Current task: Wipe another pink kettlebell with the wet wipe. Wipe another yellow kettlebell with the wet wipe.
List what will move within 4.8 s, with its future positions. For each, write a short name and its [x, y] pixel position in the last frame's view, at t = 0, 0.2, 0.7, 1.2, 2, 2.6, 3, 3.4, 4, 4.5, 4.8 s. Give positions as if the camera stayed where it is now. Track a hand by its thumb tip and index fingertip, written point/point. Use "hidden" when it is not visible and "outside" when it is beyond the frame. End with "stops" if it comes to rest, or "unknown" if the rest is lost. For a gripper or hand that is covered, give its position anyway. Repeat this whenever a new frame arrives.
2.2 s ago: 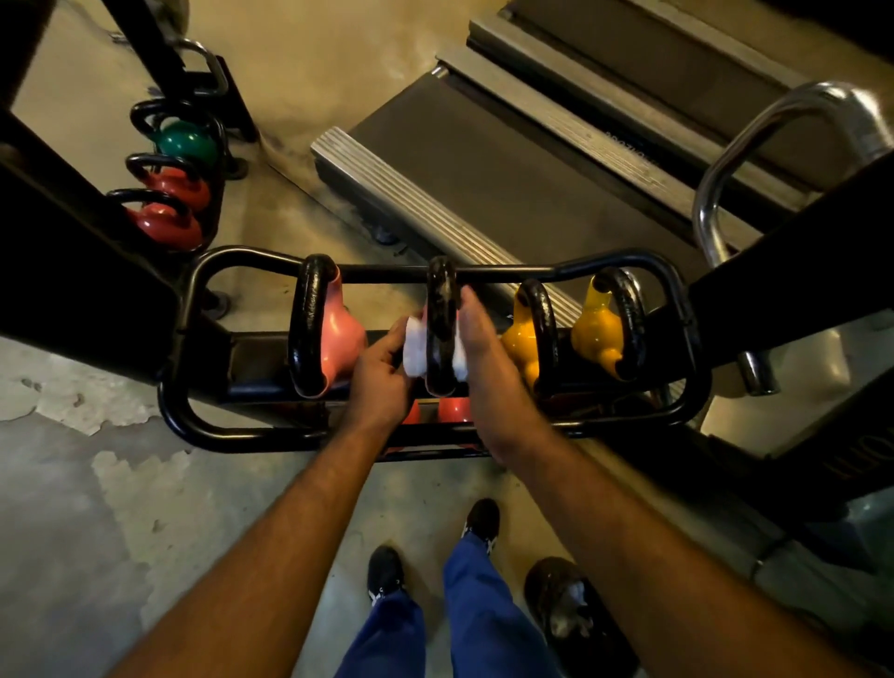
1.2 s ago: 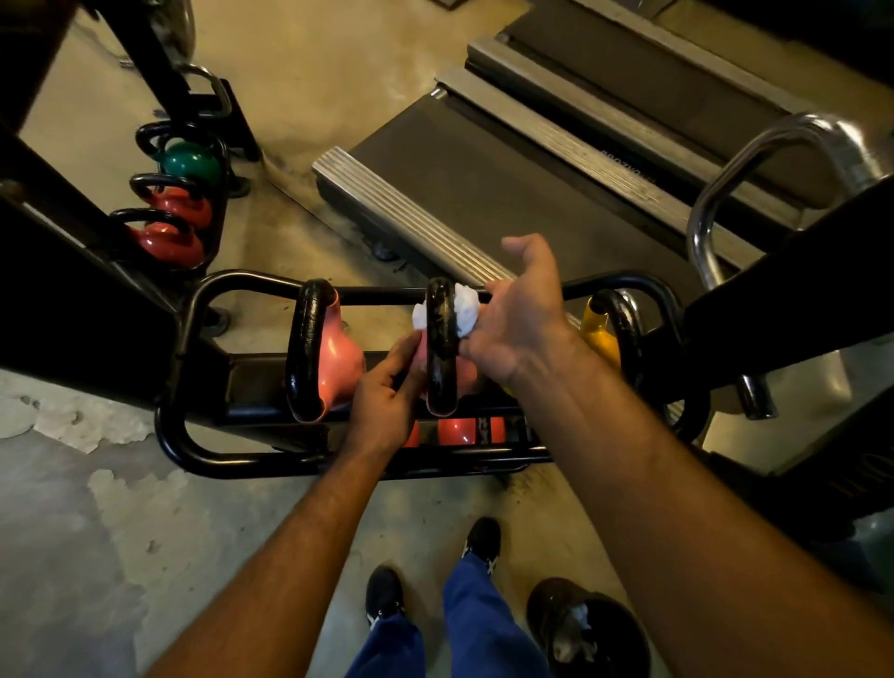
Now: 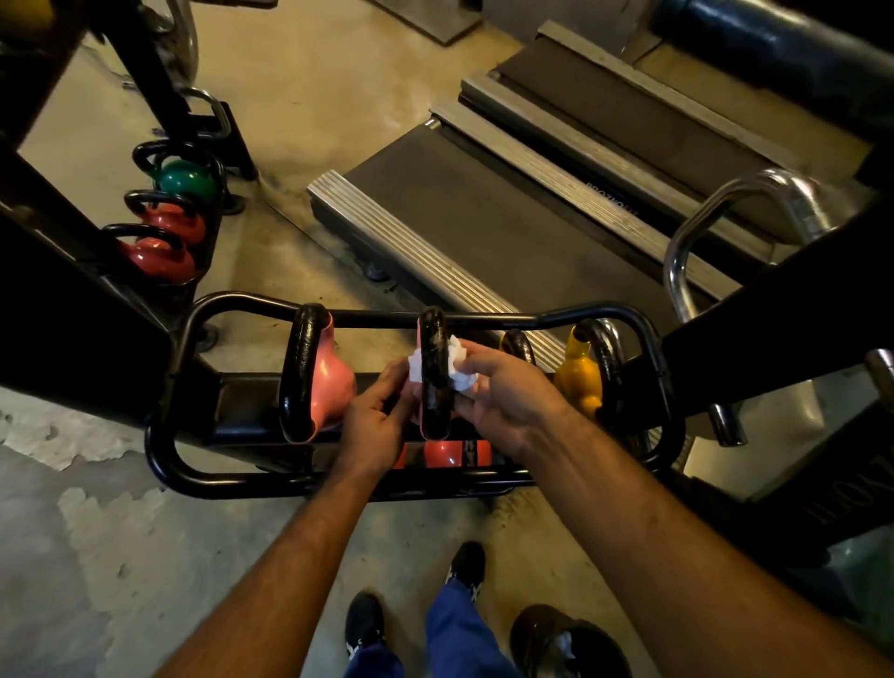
white wet wipe: [447, 363] [463, 364] [455, 356] [448, 318] [427, 343] [427, 369] [450, 419] [484, 428] [564, 480] [566, 398] [543, 350]
left hand: [418, 382]/[413, 350] [421, 381]/[418, 348] [421, 382]/[415, 350] [422, 382]/[413, 350] [421, 383]/[421, 360] [419, 392]/[418, 371] [424, 388]/[417, 356] [423, 390]/[429, 363] [472, 492]/[464, 461] [513, 415]/[529, 382] [519, 406]/[515, 360]
right hand: [457, 376]/[444, 352] [449, 371]/[444, 354] [462, 374]/[436, 348] [448, 260]/[432, 311] [445, 325]/[419, 344] [454, 362]/[431, 366] [456, 424]/[436, 414] [501, 425]/[490, 419] [584, 475]/[577, 462] [576, 404]/[563, 378] [560, 367]/[543, 338]

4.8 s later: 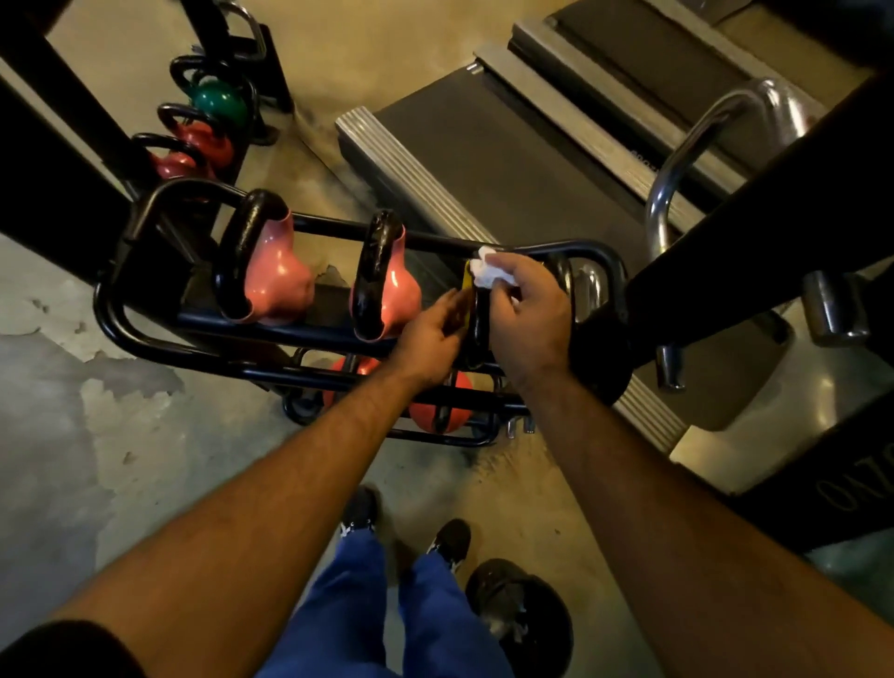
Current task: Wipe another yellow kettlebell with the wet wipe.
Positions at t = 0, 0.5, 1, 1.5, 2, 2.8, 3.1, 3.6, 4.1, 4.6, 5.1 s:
white wet wipe: [489, 268] [469, 249] [455, 267] [475, 286] [483, 288] [481, 315] [481, 294] [475, 322] [485, 324] [473, 324] [490, 273]
right hand: [503, 288]/[491, 255] [477, 252]/[454, 257] [462, 255]/[446, 264] [465, 323]/[454, 306] [484, 325]/[479, 297] [479, 373]/[472, 345] [487, 349]/[474, 326] [483, 350]/[467, 316] [500, 326]/[495, 310] [492, 338]/[493, 309] [503, 240]/[479, 248]

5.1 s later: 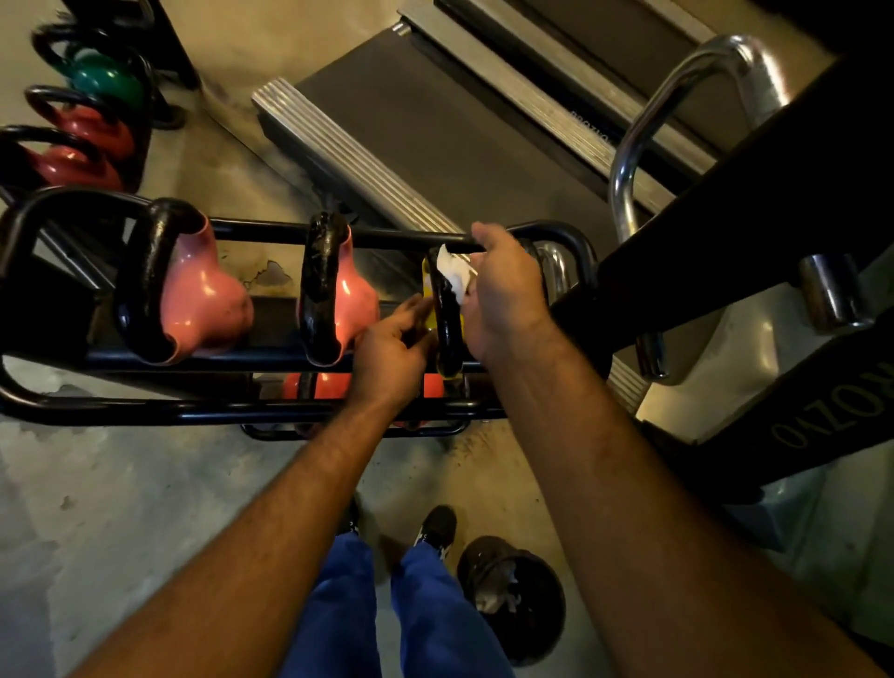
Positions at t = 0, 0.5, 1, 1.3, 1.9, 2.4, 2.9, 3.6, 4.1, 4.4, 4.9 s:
white wet wipe: [454, 271] [441, 259] [422, 287] [452, 316] [446, 310] [477, 356] [512, 373] [569, 332] [564, 313] [574, 315] [569, 310]
left hand: [438, 332]/[437, 294] [436, 334]/[432, 295] [437, 331]/[450, 314] [437, 328]/[440, 292] [433, 332]/[446, 307] [451, 335]/[452, 298] [421, 337]/[418, 309] [515, 324]/[522, 307] [526, 302]/[542, 309] [543, 303]/[558, 320] [531, 306]/[547, 317]
right hand: [465, 233]/[439, 243] [448, 180]/[423, 221] [451, 299]/[426, 281] [459, 319]/[449, 298] [437, 336]/[444, 281] [484, 346]/[466, 338] [534, 361]/[517, 355] [598, 328]/[578, 313] [597, 317]/[579, 296] [609, 325]/[590, 299] [603, 323]/[585, 296]

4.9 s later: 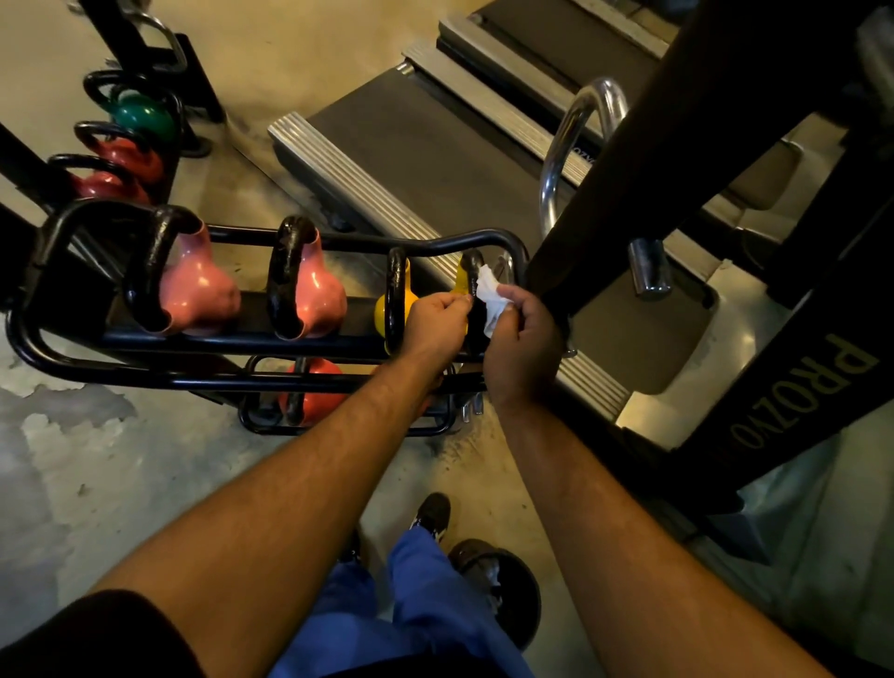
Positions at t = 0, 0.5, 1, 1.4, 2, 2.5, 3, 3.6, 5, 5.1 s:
white wet wipe: [490, 298] [491, 263] [475, 267] [461, 254] [447, 263] [453, 277] [473, 256] [460, 268] [481, 304] [480, 289]
left hand: [464, 296]/[480, 306] [471, 306]/[479, 294] [473, 306]/[473, 288] [461, 298]/[473, 280] [456, 306]/[471, 295] [466, 313]/[467, 295] [463, 304]/[475, 293] [454, 296]/[465, 296] [471, 293]/[479, 286] [471, 297]/[482, 289]
right hand: [517, 308]/[504, 286] [501, 285]/[495, 262] [498, 285]/[484, 266] [488, 265]/[470, 245] [454, 254]/[453, 259] [448, 273]/[452, 273] [471, 278]/[480, 259] [451, 311]/[461, 273] [475, 375]/[491, 322] [468, 356]/[495, 304]

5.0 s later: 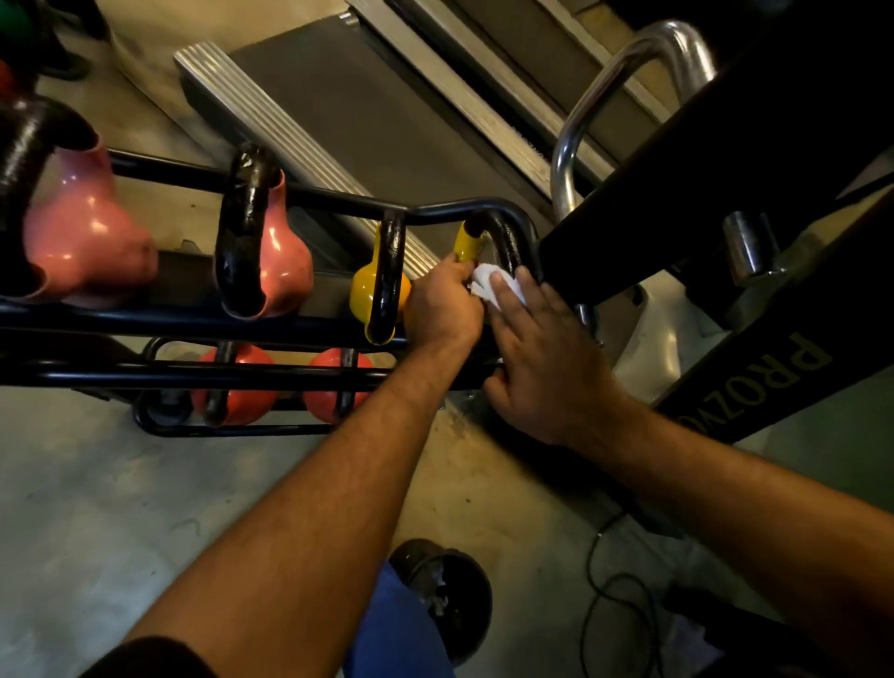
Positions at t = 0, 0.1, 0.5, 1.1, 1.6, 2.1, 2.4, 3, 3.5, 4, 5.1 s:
white wet wipe: [493, 284] [493, 265] [485, 239] [468, 224] [479, 259] [508, 308] [510, 313] [487, 276] [506, 277] [505, 287] [507, 267]
left hand: [472, 271]/[479, 263] [472, 276]/[482, 267] [481, 265]/[488, 261] [466, 279]/[480, 263] [460, 283]/[475, 260] [471, 284]/[474, 263] [466, 282]/[470, 263] [454, 285]/[473, 269] [466, 289]/[470, 261] [459, 289]/[466, 259] [469, 298]/[477, 264]
right hand: [488, 368]/[498, 305] [481, 345]/[504, 285] [485, 319]/[502, 265] [464, 257]/[480, 236] [502, 331]/[497, 287] [497, 386]/[487, 340] [497, 397]/[483, 340] [507, 290]/[522, 256] [521, 280]/[515, 270] [531, 290]/[521, 268] [513, 243]/[479, 256]

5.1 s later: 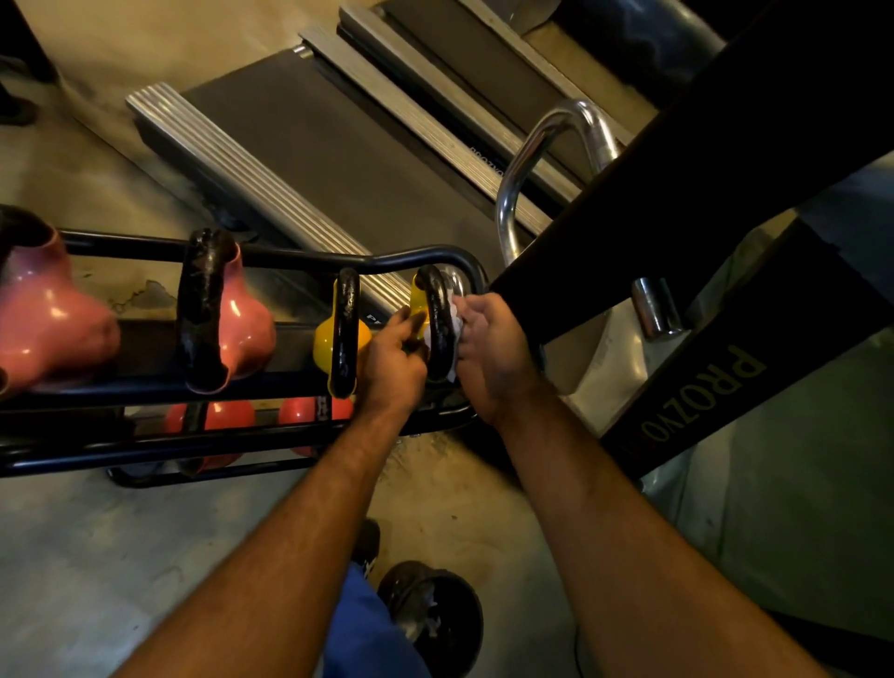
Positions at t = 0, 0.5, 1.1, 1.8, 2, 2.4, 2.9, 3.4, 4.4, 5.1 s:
white wet wipe: [455, 322] [442, 304] [424, 312] [433, 319] [426, 313] [422, 323] [424, 312] [417, 320] [430, 323] [484, 376]
left hand: [427, 343]/[433, 310] [424, 344]/[432, 308] [428, 334]/[427, 299] [432, 337]/[430, 304] [428, 337]/[429, 306] [424, 335]/[427, 313] [419, 349]/[436, 339] [420, 344]/[431, 341] [428, 340]/[436, 316] [422, 342]/[441, 328]
right hand: [459, 300]/[429, 313] [487, 249]/[447, 281] [447, 234]/[422, 281] [455, 288]/[434, 305] [448, 248]/[433, 272] [447, 288]/[434, 296] [439, 242]/[432, 260] [446, 264]/[431, 284] [464, 311]/[460, 299] [504, 370]/[506, 345]

